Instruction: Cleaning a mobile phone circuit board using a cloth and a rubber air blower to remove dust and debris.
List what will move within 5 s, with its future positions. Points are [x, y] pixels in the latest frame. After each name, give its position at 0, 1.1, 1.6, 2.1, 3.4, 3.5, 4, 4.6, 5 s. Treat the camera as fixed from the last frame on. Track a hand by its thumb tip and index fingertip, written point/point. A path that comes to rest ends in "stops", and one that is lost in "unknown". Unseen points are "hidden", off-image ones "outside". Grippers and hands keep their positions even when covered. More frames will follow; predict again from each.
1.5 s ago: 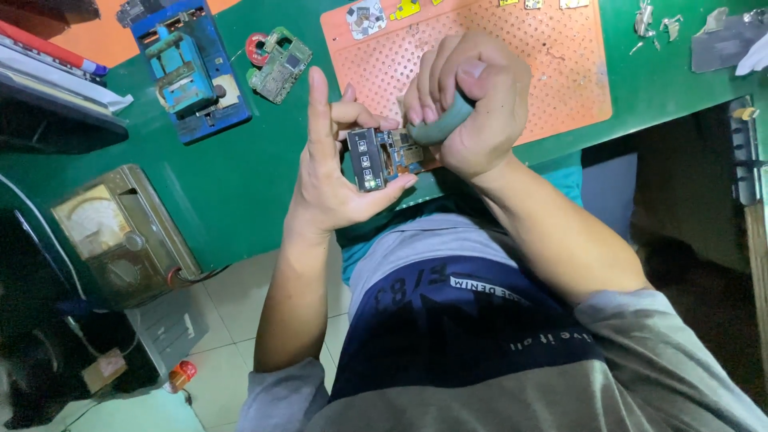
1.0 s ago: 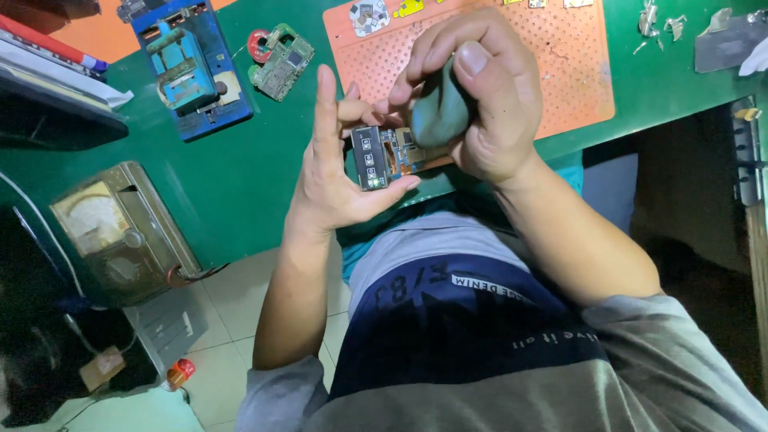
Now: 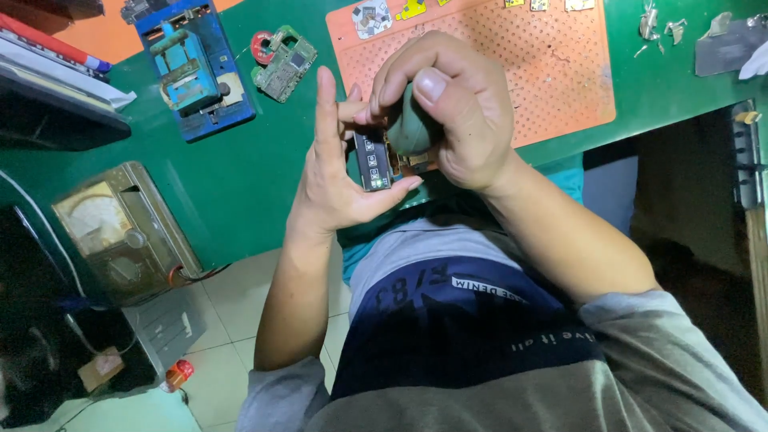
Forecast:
green rubber air blower: [413, 122] [450, 117] [440, 110] [439, 105] [483, 72] [487, 75] [506, 188] [519, 179] [465, 187]
blue phone circuit board: [402, 161] [409, 152] [409, 152] [408, 152] [404, 150] [404, 151] [414, 154] [439, 161] [416, 151]
left hand: [420, 179]/[319, 76] [419, 176]/[323, 76] [420, 176]/[321, 75] [419, 176]/[324, 76] [416, 174]/[328, 78] [418, 174]/[340, 78] [427, 187]/[347, 95] [441, 188]/[428, 111] [432, 173]/[422, 119]
right hand: [418, 80]/[389, 100] [464, 53]/[446, 88] [463, 63]/[437, 93] [460, 62]/[423, 86] [546, 2]/[487, 13] [545, 6]/[487, 20] [471, 154]/[448, 131] [486, 176]/[464, 154] [428, 185]/[418, 148]

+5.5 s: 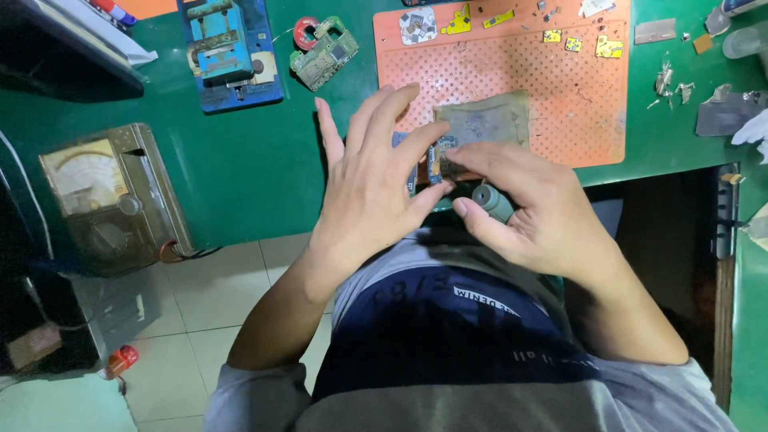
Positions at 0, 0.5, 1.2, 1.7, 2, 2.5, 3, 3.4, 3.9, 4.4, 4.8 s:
green rubber air blower: [493, 203] hidden hidden [518, 124] [517, 128] [515, 110] [525, 106] [521, 137] [510, 122] [532, 118] [502, 128]
left hand: [448, 188]/[444, 131] [434, 198]/[426, 100] [441, 196]/[431, 137] [438, 176]/[433, 133] [438, 176]/[430, 134] [436, 175]/[430, 131] [437, 175]/[431, 131] [437, 175]/[429, 131] [436, 177]/[428, 131] [439, 178]/[424, 129] [438, 179]/[420, 139]
right hand: [458, 202]/[451, 158] [450, 185]/[456, 146] [435, 177]/[443, 148] [574, 87]/[523, 94] [563, 82]/[531, 115] [562, 65]/[526, 89] [571, 64]/[528, 67] [559, 92]/[526, 122] [553, 96]/[501, 100] [590, 82]/[536, 88] [549, 98]/[502, 109]

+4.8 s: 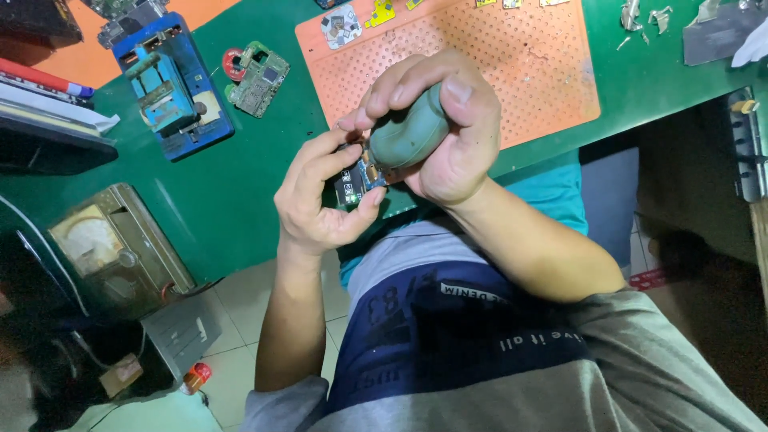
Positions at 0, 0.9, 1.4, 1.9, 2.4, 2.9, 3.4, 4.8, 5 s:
green rubber air blower: [409, 132] [417, 148] [435, 141] [416, 133] [428, 122] [398, 135] [399, 168] [412, 146] [395, 152]
right hand: [448, 90]/[406, 111] [453, 106]/[412, 124] [460, 84]/[428, 113] [456, 93]/[418, 102] [467, 71]/[433, 78] [429, 97]/[383, 89] [423, 120]/[411, 156] [450, 99]/[412, 132] [429, 99]/[383, 131]

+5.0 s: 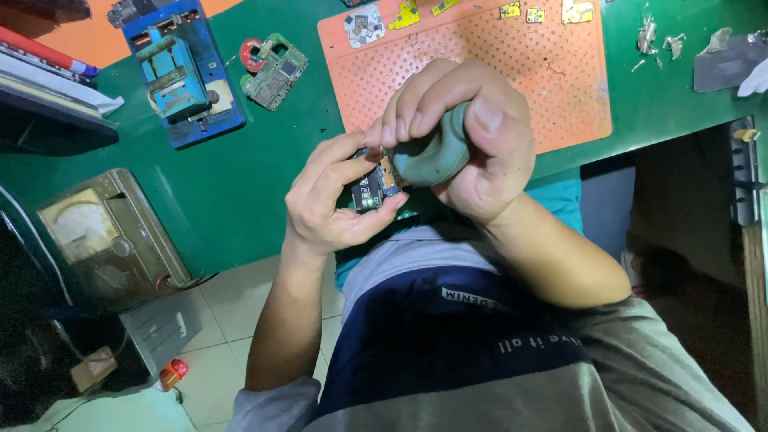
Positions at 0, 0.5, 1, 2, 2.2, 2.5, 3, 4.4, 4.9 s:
green rubber air blower: [431, 154] [436, 162] [457, 141] [447, 138] [453, 146] [462, 159] [470, 148] [457, 133] [494, 137]
blue phone circuit board: [388, 173] [387, 176] [394, 178] [392, 175] [393, 175] [394, 172] [397, 172] [400, 183] [404, 173]
left hand: [406, 193]/[371, 165] [406, 194]/[374, 159] [410, 199]/[381, 170] [410, 197]/[380, 165] [410, 196]/[378, 164] [411, 195]/[376, 162] [408, 194]/[376, 163] [411, 208]/[389, 184] [410, 197]/[388, 152]
right hand: [474, 104]/[419, 132] [461, 108]/[445, 145] [503, 86]/[454, 118] [477, 70]/[447, 116] [501, 95]/[450, 122] [522, 121]/[465, 134] [517, 93]/[477, 127] [486, 71]/[455, 113] [538, 82]/[491, 114]

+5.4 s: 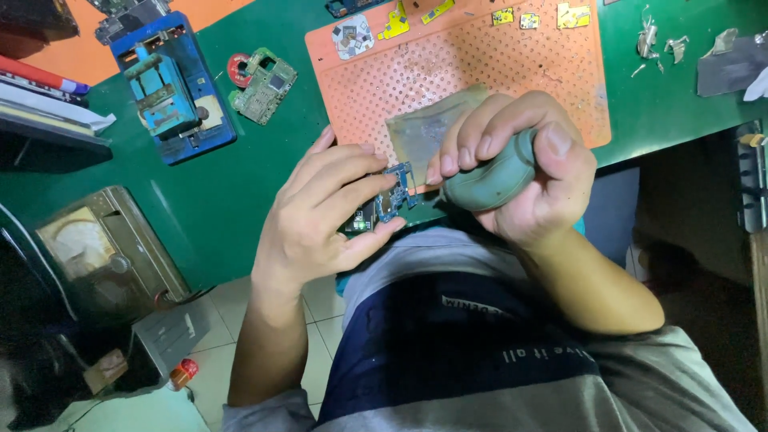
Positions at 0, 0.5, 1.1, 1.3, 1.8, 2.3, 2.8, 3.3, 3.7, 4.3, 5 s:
green rubber air blower: [492, 178] [479, 214] [485, 205] [492, 201] [488, 189] [484, 177] [480, 163] [515, 160] [490, 158] [449, 139] [503, 138]
blue phone circuit board: [394, 194] [400, 196] [408, 196] [415, 185] [383, 186] [384, 181] [389, 182] [394, 183] [393, 196] [391, 182] [399, 178]
left hand: [407, 220]/[391, 183] [411, 234]/[381, 189] [401, 224]/[382, 177] [392, 207]/[358, 159] [373, 186]/[366, 148] [396, 192]/[379, 147] [390, 186]/[384, 144] [415, 178]/[389, 150] [431, 205]/[379, 178] [428, 186]/[382, 159] [432, 188]/[395, 151]
right hand: [541, 136]/[492, 153] [446, 217]/[433, 181] [449, 208]/[431, 191] [445, 211]/[441, 188] [391, 190]/[401, 185] [390, 191]/[393, 147] [477, 136]/[456, 143] [575, 120]/[510, 134] [557, 109]/[489, 129] [487, 101]/[438, 118] [564, 88]/[501, 114]

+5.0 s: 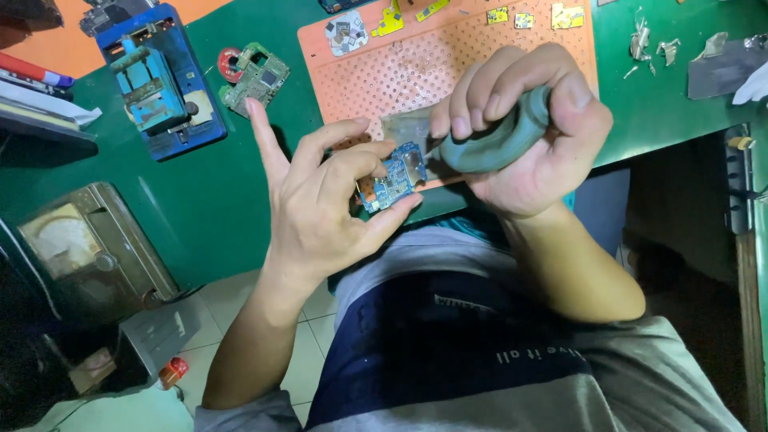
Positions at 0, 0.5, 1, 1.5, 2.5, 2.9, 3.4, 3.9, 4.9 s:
green rubber air blower: [497, 140] [470, 162] [527, 128] [514, 172] [547, 191] [510, 183] [521, 198] [570, 193] [497, 187]
blue phone circuit board: [392, 179] [393, 181] [388, 180] [392, 186] [407, 200] [413, 208] [423, 206] [420, 208] [398, 191]
left hand: [425, 189]/[388, 152] [426, 189]/[387, 161] [421, 195]/[361, 186] [424, 203]/[360, 191] [432, 210]/[376, 235] [441, 221]/[389, 237] [447, 225]/[386, 236] [446, 227]/[385, 219] [437, 202]/[367, 203]
right hand: [557, 91]/[495, 116] [520, 137]/[466, 150] [622, 65]/[547, 96] [610, 153]/[526, 151] [663, 153]/[557, 170] [590, 163]/[491, 163] [590, 165]/[548, 195] [702, 151]/[582, 161] [588, 175]/[487, 158]

